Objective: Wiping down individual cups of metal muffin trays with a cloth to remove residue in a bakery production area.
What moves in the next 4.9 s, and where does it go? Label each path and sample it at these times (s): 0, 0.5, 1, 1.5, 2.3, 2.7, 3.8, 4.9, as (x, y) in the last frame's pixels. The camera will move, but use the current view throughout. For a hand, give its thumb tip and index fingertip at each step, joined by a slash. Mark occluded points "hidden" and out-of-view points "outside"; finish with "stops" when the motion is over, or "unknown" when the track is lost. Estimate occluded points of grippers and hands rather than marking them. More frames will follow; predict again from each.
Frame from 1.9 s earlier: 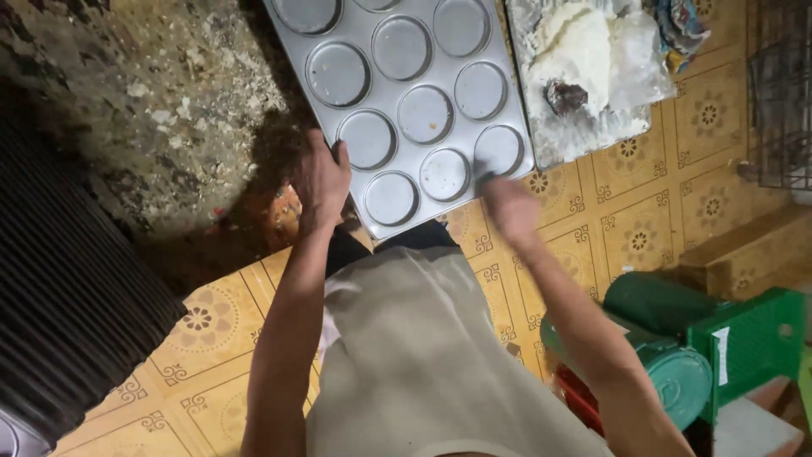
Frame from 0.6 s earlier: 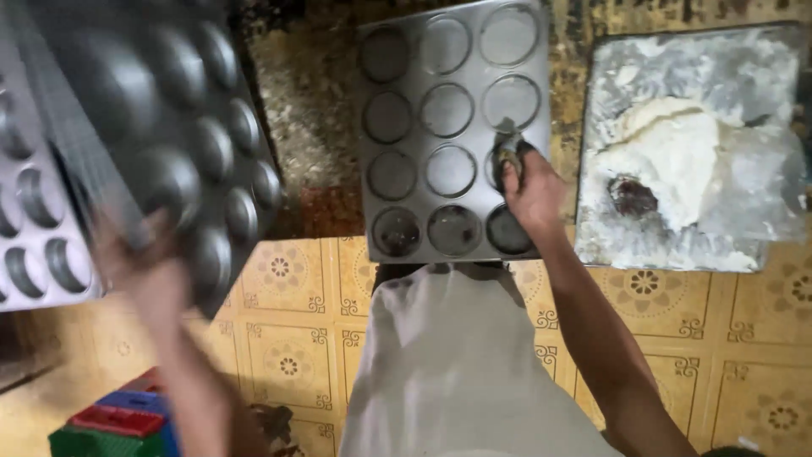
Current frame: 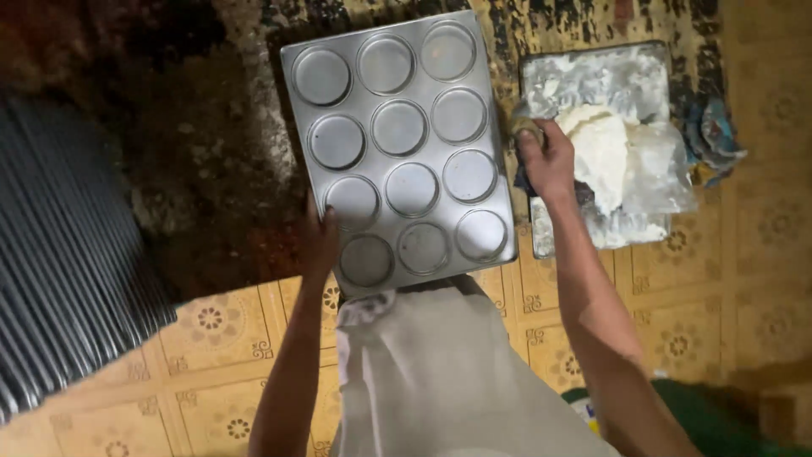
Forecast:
metal twelve-cup muffin tray: (398, 152) (380, 151) (393, 155) (384, 148) (376, 155) (373, 160) (387, 158) (401, 153)
dark wiping cloth: (527, 131) (437, 53) (438, 61) (373, 51) (313, 60) (307, 84) (386, 127) (471, 161)
left hand: (331, 209)/(310, 190) (313, 188)/(293, 166) (322, 185)/(303, 167) (313, 186)/(292, 166) (304, 192)/(286, 173) (301, 194)/(284, 175) (310, 193)/(290, 171) (326, 191)/(307, 175)
right hand: (522, 130)/(525, 122) (440, 47)/(452, 46) (446, 51)/(449, 49) (378, 55)/(381, 56) (328, 73)/(336, 74) (317, 80)/(322, 84) (396, 147)/(408, 148) (470, 173)/(479, 174)

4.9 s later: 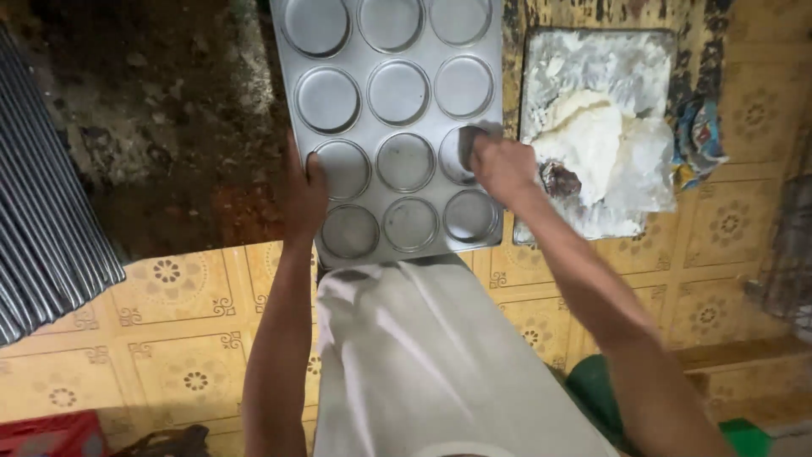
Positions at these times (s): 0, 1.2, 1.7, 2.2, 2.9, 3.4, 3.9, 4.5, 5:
metal twelve-cup muffin tray: (400, 124) (375, 134) (390, 131) (377, 144) (356, 150) (388, 155) (370, 142) (383, 130) (396, 138)
dark wiping cloth: (475, 142) (385, 161) (385, 164) (306, 175) (325, 221) (330, 241) (396, 228) (385, 236) (403, 240)
left hand: (313, 160)/(291, 138) (299, 159)/(277, 136) (307, 164)/(291, 147) (293, 182)/(283, 160) (278, 189)/(268, 161) (296, 190)/(284, 165) (286, 183)/(271, 158) (301, 172)/(282, 150) (310, 179)/(293, 158)
right hand: (472, 155)/(480, 157) (384, 172)/(389, 172) (380, 187)/(390, 187) (306, 186)/(310, 183) (330, 235)/(341, 237) (339, 257)/(335, 256) (406, 234)/(405, 239) (388, 249)/(383, 241) (404, 259)/(393, 242)

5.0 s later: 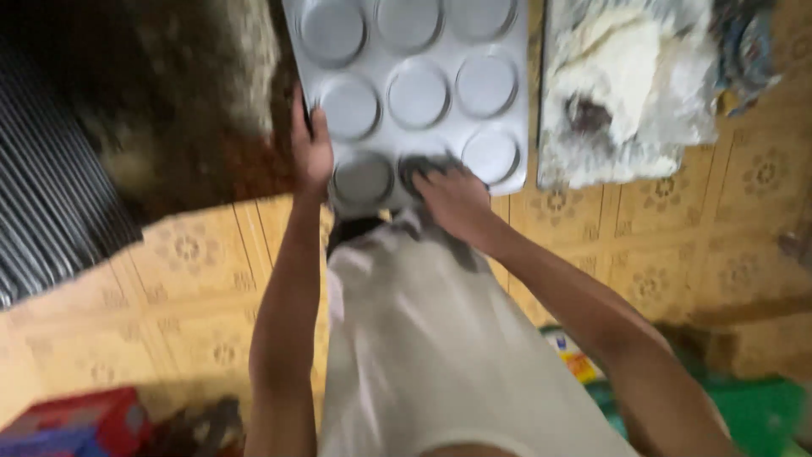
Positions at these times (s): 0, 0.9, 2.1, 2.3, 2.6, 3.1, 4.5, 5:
metal twelve-cup muffin tray: (412, 58) (421, 53) outside outside outside outside outside outside
metal twelve-cup muffin tray: hidden hidden (416, 57) (416, 57) (416, 57) (416, 57) (417, 43) (403, 31)
dark wiping cloth: (425, 170) (483, 133) (499, 75) (474, 85) (457, 97) (444, 95) outside outside
left hand: (321, 110)/(302, 86) (320, 100)/(299, 77) (224, 84)/outside (335, 120)/(407, 34) (32, 161)/outside outside (190, 76)/(153, 37) (303, 72)/(278, 43)
right hand: (427, 190)/(413, 172) (479, 156)/(479, 148) (506, 92)/(498, 85) (474, 99)/(477, 89) (460, 101)/(464, 81) (446, 98)/(457, 96) outside outside

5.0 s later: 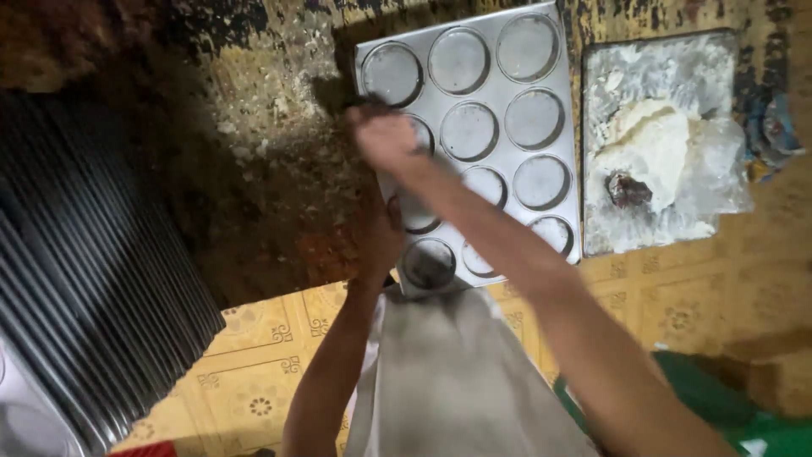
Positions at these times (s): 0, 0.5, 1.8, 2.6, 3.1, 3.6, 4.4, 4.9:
metal twelve-cup muffin tray: (473, 157) (468, 161) (469, 166) (499, 185) (270, 231) (262, 237) (467, 164) (473, 168)
dark wiping cloth: (367, 109) (393, 55) (410, 242) (625, 199) (542, 187) (568, 184) (575, 146) (521, 55)
left hand: (397, 203)/(374, 179) (391, 200)/(366, 180) (391, 204)/(369, 179) (469, 252)/(439, 222) (381, 336)/(353, 326) (318, 364)/(282, 352) (396, 212)/(374, 189) (406, 197)/(387, 174)
right hand: (374, 131)/(374, 125) (412, 68)/(408, 80) (420, 251)/(423, 251) (631, 208)/(626, 212) (547, 195)/(556, 194) (576, 195)/(578, 191) (572, 141)/(580, 127) (513, 68)/(515, 66)

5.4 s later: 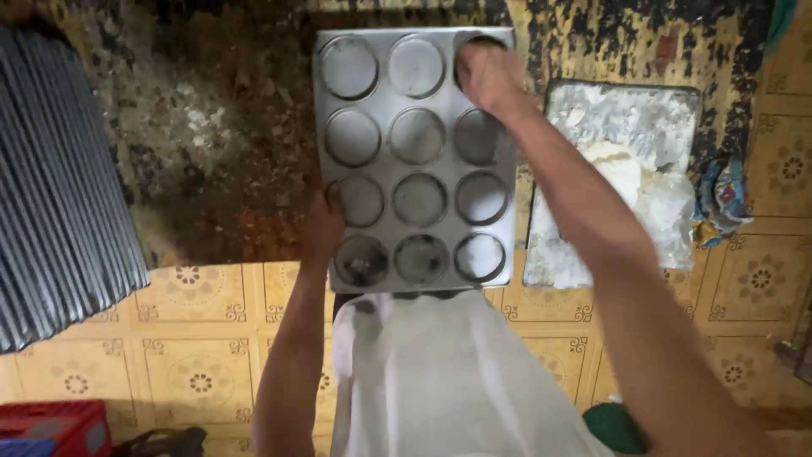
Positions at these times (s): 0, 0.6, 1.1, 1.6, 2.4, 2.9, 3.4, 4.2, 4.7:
metal twelve-cup muffin tray: (417, 165) (389, 156) (396, 163) (375, 158) (381, 170) (388, 168) (362, 160) (417, 160) (402, 161)
dark wiping cloth: (475, 56) (394, 49) (363, 45) (326, 52) (335, 136) (345, 145) (394, 110) (480, 129) (465, 184)
left hand: (332, 182)/(315, 155) (309, 179)/(292, 151) (313, 182)/(294, 151) (299, 182)/(281, 152) (300, 181)/(282, 155) (304, 184)/(289, 158) (292, 180)/(277, 157) (336, 184)/(314, 161) (321, 177)/(303, 151)
right hand: (480, 63)/(483, 72) (394, 48)/(408, 54) (372, 61)/(383, 66) (340, 77)/(338, 79) (339, 138)/(344, 145) (357, 160)/(370, 160) (396, 134)/(408, 139) (470, 143)/(473, 147) (474, 179)/(480, 184)

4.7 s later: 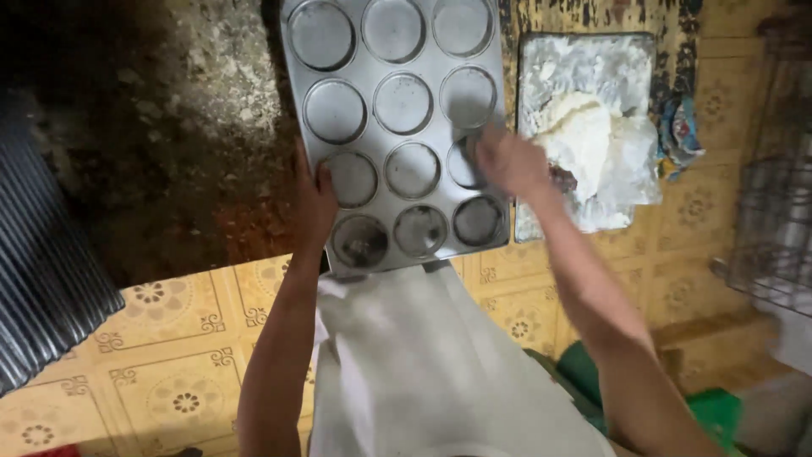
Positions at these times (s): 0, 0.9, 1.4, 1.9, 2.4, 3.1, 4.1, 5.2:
metal twelve-cup muffin tray: (406, 135) (414, 139) (404, 145) (377, 149) (401, 156) (383, 151) (414, 134) (485, 196)
dark wiping cloth: (473, 150) (479, 161) (400, 171) (333, 176) (351, 247) (399, 229) (487, 213) (518, 187)
left hand: (323, 162)/(299, 136) (330, 188)/(320, 187) (318, 194)/(305, 172) (295, 196)/(286, 169) (310, 196)/(298, 170) (301, 197)/(289, 171) (336, 185)/(317, 174) (407, 267)/(384, 214)
right hand: (482, 143)/(487, 149) (469, 180)/(474, 179) (396, 184)/(401, 186) (338, 197)/(346, 199) (354, 238)/(358, 233) (396, 242)/(399, 245) (489, 222)/(493, 224) (525, 174)/(521, 180)

